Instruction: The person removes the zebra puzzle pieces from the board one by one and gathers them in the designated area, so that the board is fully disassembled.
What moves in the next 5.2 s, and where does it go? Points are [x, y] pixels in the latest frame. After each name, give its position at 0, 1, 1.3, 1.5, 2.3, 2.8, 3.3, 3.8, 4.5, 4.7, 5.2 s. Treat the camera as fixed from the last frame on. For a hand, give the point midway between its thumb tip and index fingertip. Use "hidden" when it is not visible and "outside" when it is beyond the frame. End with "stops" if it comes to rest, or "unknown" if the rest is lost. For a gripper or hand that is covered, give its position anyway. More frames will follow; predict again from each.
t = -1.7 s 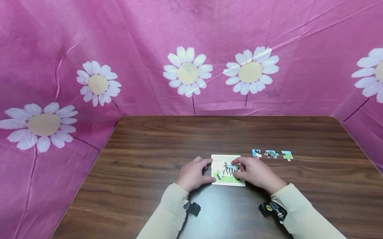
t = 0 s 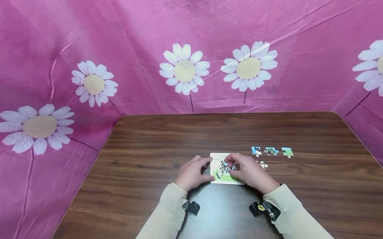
black-and-white striped puzzle piece: [224, 167] [238, 168] [247, 168] [252, 168] [270, 167] [275, 166] stops
right hand: [232, 169] [246, 169] [255, 169] [260, 170] [279, 168] [283, 168] [283, 167] [281, 164] [250, 169] [243, 169] [240, 171]

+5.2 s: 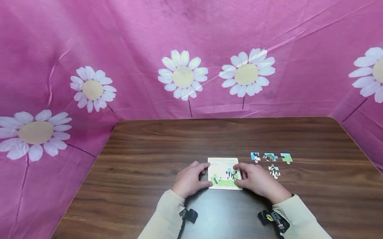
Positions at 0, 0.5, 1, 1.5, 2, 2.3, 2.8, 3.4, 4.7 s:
blue-green striped edge puzzle piece: [232, 173] [232, 173] [232, 173] [232, 174] [232, 174] [233, 175] [245, 175] [268, 173] [291, 172]
right hand: [238, 177] [240, 178] [241, 177] [242, 176] [238, 177] [238, 178] [251, 178] [274, 174] [300, 173]

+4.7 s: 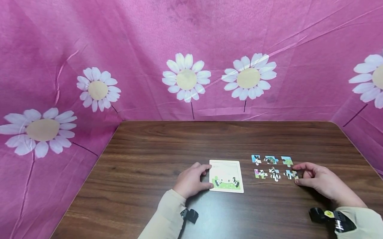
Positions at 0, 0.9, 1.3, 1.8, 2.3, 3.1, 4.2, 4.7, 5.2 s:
right hand: [300, 176] [263, 178] [243, 181] [226, 184] [226, 183] [227, 183] [223, 184] [222, 186] [221, 187]

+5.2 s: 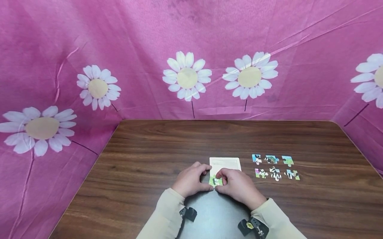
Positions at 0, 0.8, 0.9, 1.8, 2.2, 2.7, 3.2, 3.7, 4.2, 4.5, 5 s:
green corner puzzle piece with hoof: [215, 181] [234, 185] [239, 187] [261, 195] [264, 194] [263, 190] [263, 190] [262, 190] hidden hidden hidden
right hand: [221, 186] [242, 190] [246, 192] [270, 201] [272, 199] [271, 195] [271, 195] [267, 191] [252, 184] [246, 181] [232, 181]

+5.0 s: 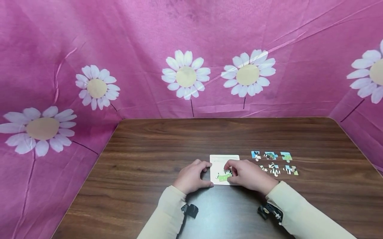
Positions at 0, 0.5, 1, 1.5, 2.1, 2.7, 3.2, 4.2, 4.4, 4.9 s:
grass and zebra legs puzzle piece: [223, 177] [223, 177] [224, 178] [223, 178] [221, 179] [224, 180] [230, 181] [255, 182] [261, 184] [276, 185]
right hand: [232, 177] [231, 178] [231, 178] [232, 179] [230, 182] [232, 182] [238, 182] [263, 183] [269, 185] [284, 186]

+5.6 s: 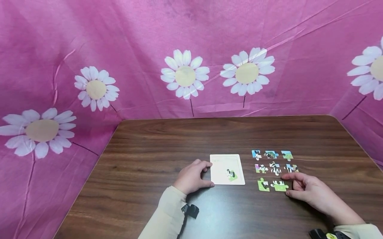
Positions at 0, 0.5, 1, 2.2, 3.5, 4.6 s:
green corner puzzle piece with striped leg: [232, 175] [232, 175] [232, 175] [231, 174] [250, 173] [285, 182]
right hand: [289, 187] [289, 188] [283, 183] [239, 176] [259, 177] [295, 184]

